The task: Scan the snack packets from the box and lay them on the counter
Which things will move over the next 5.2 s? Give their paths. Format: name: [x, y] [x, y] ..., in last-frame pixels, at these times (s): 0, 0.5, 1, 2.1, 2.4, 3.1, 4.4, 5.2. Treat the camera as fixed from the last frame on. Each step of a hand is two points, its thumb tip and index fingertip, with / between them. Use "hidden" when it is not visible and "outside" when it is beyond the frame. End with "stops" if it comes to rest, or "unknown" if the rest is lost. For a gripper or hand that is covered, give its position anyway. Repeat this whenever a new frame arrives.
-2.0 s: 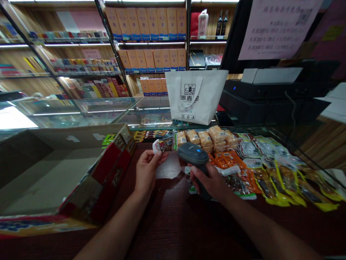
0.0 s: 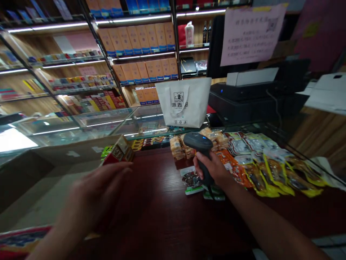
dark grey barcode scanner: [200, 147] [197, 148] [192, 153] [186, 161] [185, 160] [190, 162] [208, 141] [205, 142]
white and green snack packet: [190, 180] [191, 181] [170, 159] [160, 153] [157, 154] [73, 181] hidden hidden
white and green snack packet: [214, 191] [214, 191] [214, 191] hidden hidden hidden [210, 182] [189, 167]
left hand: [126, 173]/[132, 164] [191, 176]/[185, 175] [165, 162]/[160, 165] [160, 159]/[156, 163] [158, 159]/[154, 162] [69, 186]/[50, 191] [209, 184]/[202, 184] [184, 167]/[179, 172]
right hand: [195, 153]/[193, 156] [192, 155]/[191, 158] [187, 161]/[188, 165] [182, 170]/[185, 174] [182, 171]/[184, 174] [185, 171]/[187, 175] [204, 147]/[202, 150] [199, 150]/[199, 152]

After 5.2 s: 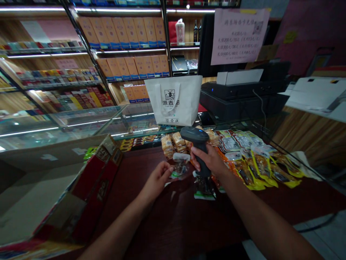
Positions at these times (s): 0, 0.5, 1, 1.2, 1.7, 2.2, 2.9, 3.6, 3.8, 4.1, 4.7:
dark grey barcode scanner: [196, 141] [189, 147] [185, 151] [178, 159] [185, 152] [179, 160] [179, 159] [180, 161] [181, 158] [203, 149] [258, 144]
white and green snack packet: [181, 166] [172, 170] [173, 176] [176, 186] [153, 158] [147, 155] [144, 154] [58, 196] [57, 202] hidden hidden
left hand: [176, 167]/[171, 172] [164, 172]/[161, 175] [166, 176]/[171, 173] [172, 181]/[173, 185] [149, 162]/[148, 163] [144, 160]/[142, 161] [138, 161]/[137, 160] [59, 202]/[52, 202] [60, 219]/[56, 220] [55, 179]/[53, 174] [204, 187]/[196, 184]
right hand: [190, 148]/[191, 151] [180, 161]/[186, 155] [180, 168]/[181, 160] [177, 177]/[179, 168] [180, 161]/[182, 162] [176, 169]/[180, 175] [176, 170]/[177, 173] [175, 173]/[178, 178] [177, 169]/[180, 174] [200, 160]/[199, 171] [253, 153]/[241, 155]

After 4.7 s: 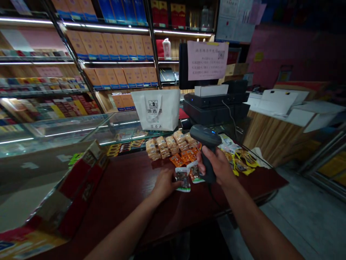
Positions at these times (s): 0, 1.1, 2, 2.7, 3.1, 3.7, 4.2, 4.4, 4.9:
dark grey barcode scanner: [206, 141] [159, 157] [161, 156] [154, 164] [155, 164] [154, 166] [155, 167] [156, 166] [158, 163]
white and green snack packet: [182, 179] [141, 168] [138, 169] [128, 161] [128, 161] [125, 161] [17, 177] [36, 196] [34, 210]
left hand: [182, 182]/[175, 180] [143, 174]/[139, 176] [133, 168]/[133, 174] [125, 165]/[126, 166] [125, 165]/[126, 167] [121, 167]/[122, 167] [8, 178]/outside [42, 197]/[29, 200] [50, 202]/[46, 200]
right hand: [201, 147]/[198, 150] [149, 173]/[157, 171] [153, 168]/[156, 167] [150, 170]/[155, 179] [150, 171]/[154, 181] [150, 173]/[154, 182] [150, 176]/[154, 186] [151, 174]/[155, 184] [154, 170]/[156, 176]

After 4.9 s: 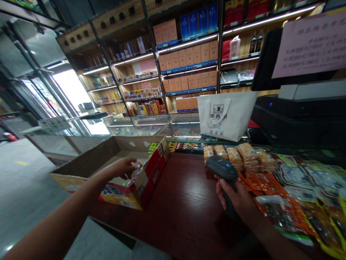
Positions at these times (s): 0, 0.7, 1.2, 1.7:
dark grey barcode scanner: [223, 172] [251, 153] [284, 144] [277, 145]
left hand: [141, 170]/[139, 167] [172, 164]/[173, 159] [268, 209]/[262, 190] [267, 201]/[261, 197]
right hand: [219, 179]/[217, 185] [250, 161]/[244, 167] [285, 152]/[271, 152] [276, 153]/[262, 152]

